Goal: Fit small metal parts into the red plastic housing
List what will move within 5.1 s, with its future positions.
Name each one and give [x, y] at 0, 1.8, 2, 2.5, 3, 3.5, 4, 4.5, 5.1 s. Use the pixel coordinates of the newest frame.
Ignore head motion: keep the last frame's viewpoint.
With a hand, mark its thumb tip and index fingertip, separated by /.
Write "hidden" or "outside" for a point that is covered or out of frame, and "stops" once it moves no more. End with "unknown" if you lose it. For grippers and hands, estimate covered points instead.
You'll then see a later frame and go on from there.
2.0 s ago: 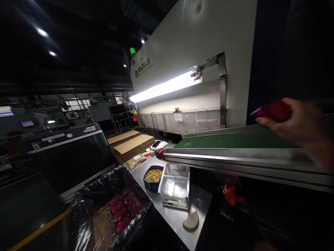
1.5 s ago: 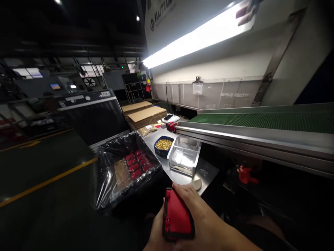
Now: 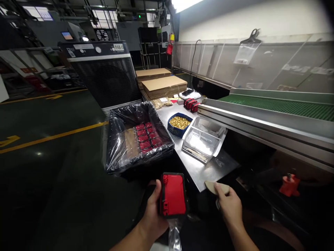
red and black plastic housing: [174, 195] [175, 190] [174, 193] [187, 209] [196, 205] [189, 199] [193, 207] [194, 204] [200, 192]
beige half-round pad: [216, 188] hidden [208, 173] [206, 171] stops
clear plastic film strip: [174, 236] [177, 228] [176, 232] [176, 241] hidden hidden hidden hidden [169, 214]
left hand: [161, 178]/[182, 186] [165, 174]/[186, 185] [164, 175]/[185, 188] [177, 190]/[187, 201] [187, 206]/[186, 199] [193, 223]/[189, 217] [191, 227]/[190, 222] [193, 224]/[188, 221] [179, 180]/[178, 195]

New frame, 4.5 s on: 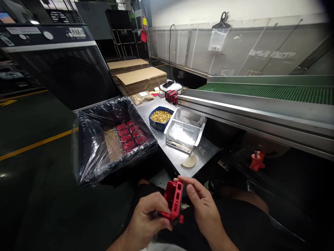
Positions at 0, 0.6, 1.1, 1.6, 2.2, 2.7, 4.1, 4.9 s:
red and black plastic housing: [174, 201] [182, 186] [176, 190] [170, 194] [163, 193] [168, 204] [163, 219] [165, 218]
small metal clippers: [201, 150] [201, 150] [201, 150] [201, 150] [205, 150] [179, 169] [161, 196] [162, 196]
clear plastic film strip: hidden [151, 217] hidden hidden [165, 217] [155, 233] hidden hidden
left hand: [174, 222]/[169, 220] [160, 179]/[161, 193] unknown
right hand: [187, 190]/[180, 179] [194, 184]/[179, 181] unknown

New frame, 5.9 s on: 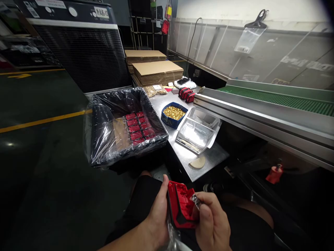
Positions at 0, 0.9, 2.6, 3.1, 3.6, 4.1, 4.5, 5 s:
red and black plastic housing: [182, 205] [202, 216] [201, 214] [203, 228] [201, 230] [202, 227] [196, 224] [206, 217]
small metal clippers: [196, 201] [203, 183] [220, 183] [210, 190] [209, 190] [212, 189] [217, 172] hidden
clear plastic film strip: [173, 237] [183, 219] hidden [184, 226] [186, 225] [182, 238] [186, 227] [190, 213]
left hand: [170, 176]/[191, 190] [206, 232]/[203, 198] [185, 199]/[185, 205] [200, 194]/[188, 209] [200, 190]/[192, 208] [206, 216]/[201, 205] [204, 209]/[199, 208] [212, 226]/[204, 196]
right hand: [203, 205]/[194, 201] [206, 178]/[203, 192] [226, 185]/[212, 195] [216, 192]/[206, 202] [215, 186]/[203, 192] [220, 187]/[203, 193] [221, 172]/[211, 176] [210, 155]/[215, 153]

